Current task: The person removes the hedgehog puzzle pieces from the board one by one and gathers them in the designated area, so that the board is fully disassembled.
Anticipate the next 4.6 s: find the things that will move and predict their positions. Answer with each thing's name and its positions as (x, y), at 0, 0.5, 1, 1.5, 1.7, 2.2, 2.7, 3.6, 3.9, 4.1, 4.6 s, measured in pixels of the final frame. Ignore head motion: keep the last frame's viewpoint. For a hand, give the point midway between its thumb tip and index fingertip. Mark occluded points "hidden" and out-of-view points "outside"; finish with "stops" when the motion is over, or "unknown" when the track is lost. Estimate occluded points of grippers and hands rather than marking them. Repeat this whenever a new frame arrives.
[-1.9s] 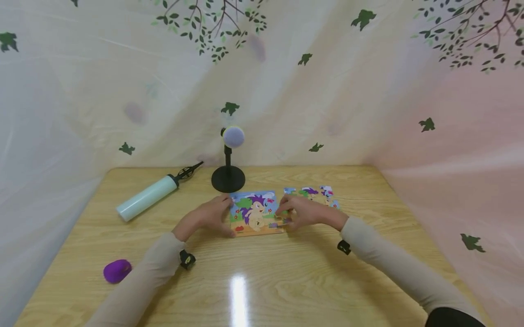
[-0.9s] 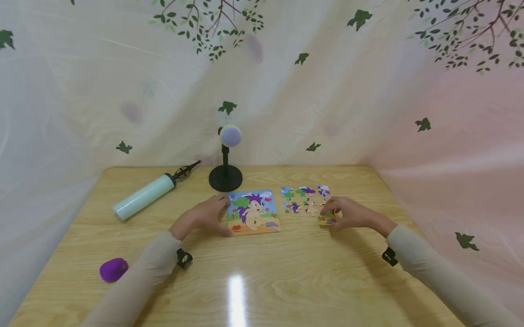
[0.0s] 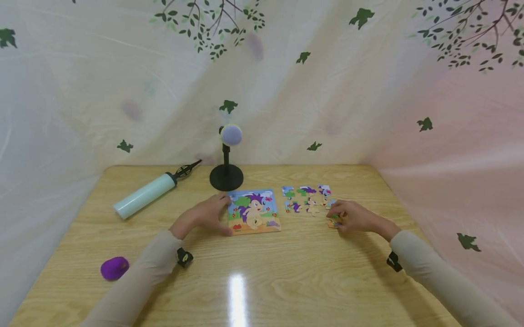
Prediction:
right hand: (332, 222) (333, 223) (333, 223) (323, 217) (304, 213) (269, 217) (255, 225) (251, 226) stops

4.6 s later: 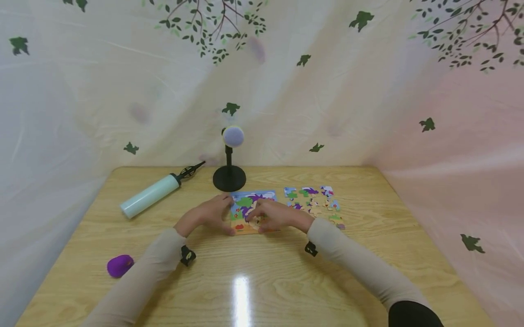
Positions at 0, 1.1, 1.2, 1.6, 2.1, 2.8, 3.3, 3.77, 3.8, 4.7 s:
puzzle piece with hedgehog belly: (255, 224) (256, 223) (256, 223) (256, 223) (255, 223) (263, 216) (297, 211) (312, 215) (313, 216) (318, 221)
right hand: (253, 227) (253, 227) (253, 227) (253, 227) (254, 226) (262, 216) (295, 211) (312, 214) (312, 215) (317, 222)

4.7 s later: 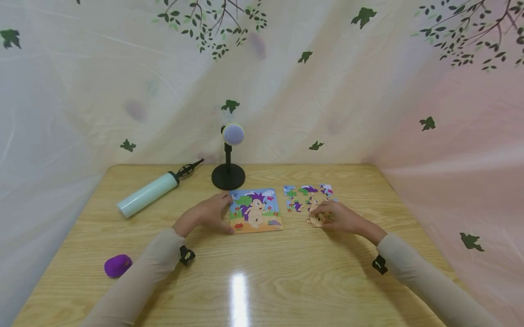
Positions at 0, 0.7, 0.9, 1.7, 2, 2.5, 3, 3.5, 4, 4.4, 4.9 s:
puzzle corner piece with red rock: (238, 223) (238, 223) (238, 223) (238, 223) (238, 223) (238, 223) (238, 223) (238, 220) (239, 220) (236, 212) (239, 209)
left hand: (236, 214) (235, 215) (236, 215) (236, 215) (236, 214) (235, 212) (234, 208) (235, 211) (235, 212) (233, 205) (232, 204)
right hand: (317, 221) (316, 222) (316, 222) (316, 222) (308, 218) (267, 216) (241, 215) (240, 219) (239, 221) (237, 213) (241, 209)

